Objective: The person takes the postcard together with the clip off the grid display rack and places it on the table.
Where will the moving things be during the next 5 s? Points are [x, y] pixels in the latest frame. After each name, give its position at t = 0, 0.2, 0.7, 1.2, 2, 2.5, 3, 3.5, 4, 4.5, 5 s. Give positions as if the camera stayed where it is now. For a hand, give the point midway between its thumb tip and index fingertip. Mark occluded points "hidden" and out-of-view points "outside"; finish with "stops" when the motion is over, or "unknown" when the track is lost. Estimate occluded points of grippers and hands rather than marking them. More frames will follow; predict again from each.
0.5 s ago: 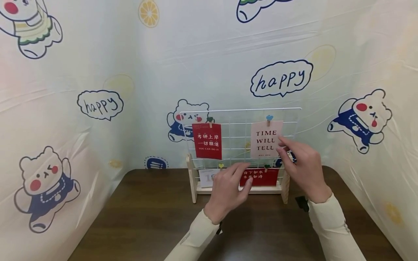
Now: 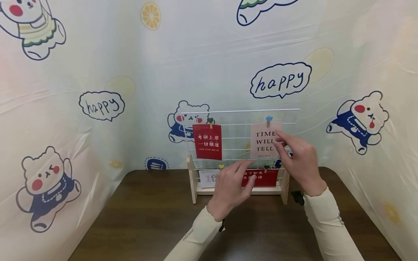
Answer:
left hand: [250, 169] [251, 168] [253, 165] [251, 162] [250, 158] [250, 155] [251, 151] [250, 147] [248, 142] stops
right hand: [269, 139] [268, 137] [268, 131] [266, 127] [266, 118] [265, 116] [264, 114] [263, 115] stops

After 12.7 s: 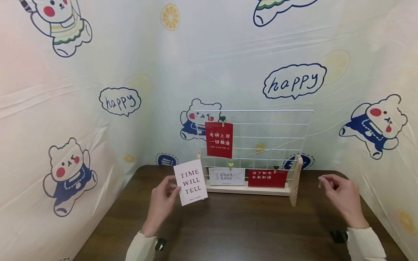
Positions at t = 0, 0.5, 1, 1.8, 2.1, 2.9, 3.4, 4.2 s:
pink "TIME WILL TELL" postcard: [191, 182] [181, 183] [168, 187] [154, 192] [153, 195] [148, 199] [147, 203] [151, 208]
wooden clip with blue heart: [321, 181] [323, 183] [324, 188] [329, 194] [330, 196] [333, 202] [332, 204] [331, 206]
left hand: [173, 184] [162, 185] [149, 187] [135, 192] [133, 194] [129, 198] [128, 202] [133, 207]
right hand: [316, 181] [318, 183] [319, 187] [325, 193] [326, 195] [330, 202] unknown

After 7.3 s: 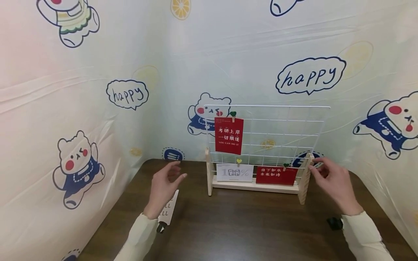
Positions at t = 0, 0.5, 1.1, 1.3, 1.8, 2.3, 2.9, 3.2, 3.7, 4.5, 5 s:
left hand: [177, 169] [181, 163] [184, 159] [185, 158] [187, 155] [190, 153] [197, 149] [200, 146] [205, 144] [208, 139] [209, 139]
right hand: [306, 167] [296, 159] [287, 156] [285, 155] [277, 153] [270, 150] [260, 146] [256, 143] [248, 136] [237, 125] [230, 116]

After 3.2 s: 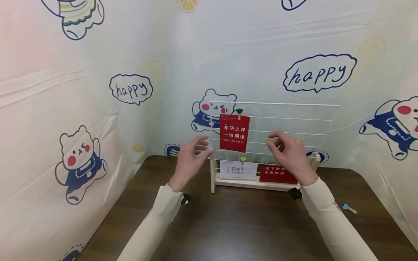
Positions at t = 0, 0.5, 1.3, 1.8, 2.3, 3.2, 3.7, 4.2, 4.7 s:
left hand: [205, 144] [210, 141] [213, 137] [214, 136] [216, 134] stops
right hand: [262, 141] [254, 134] [243, 123] [236, 114] [233, 110] stops

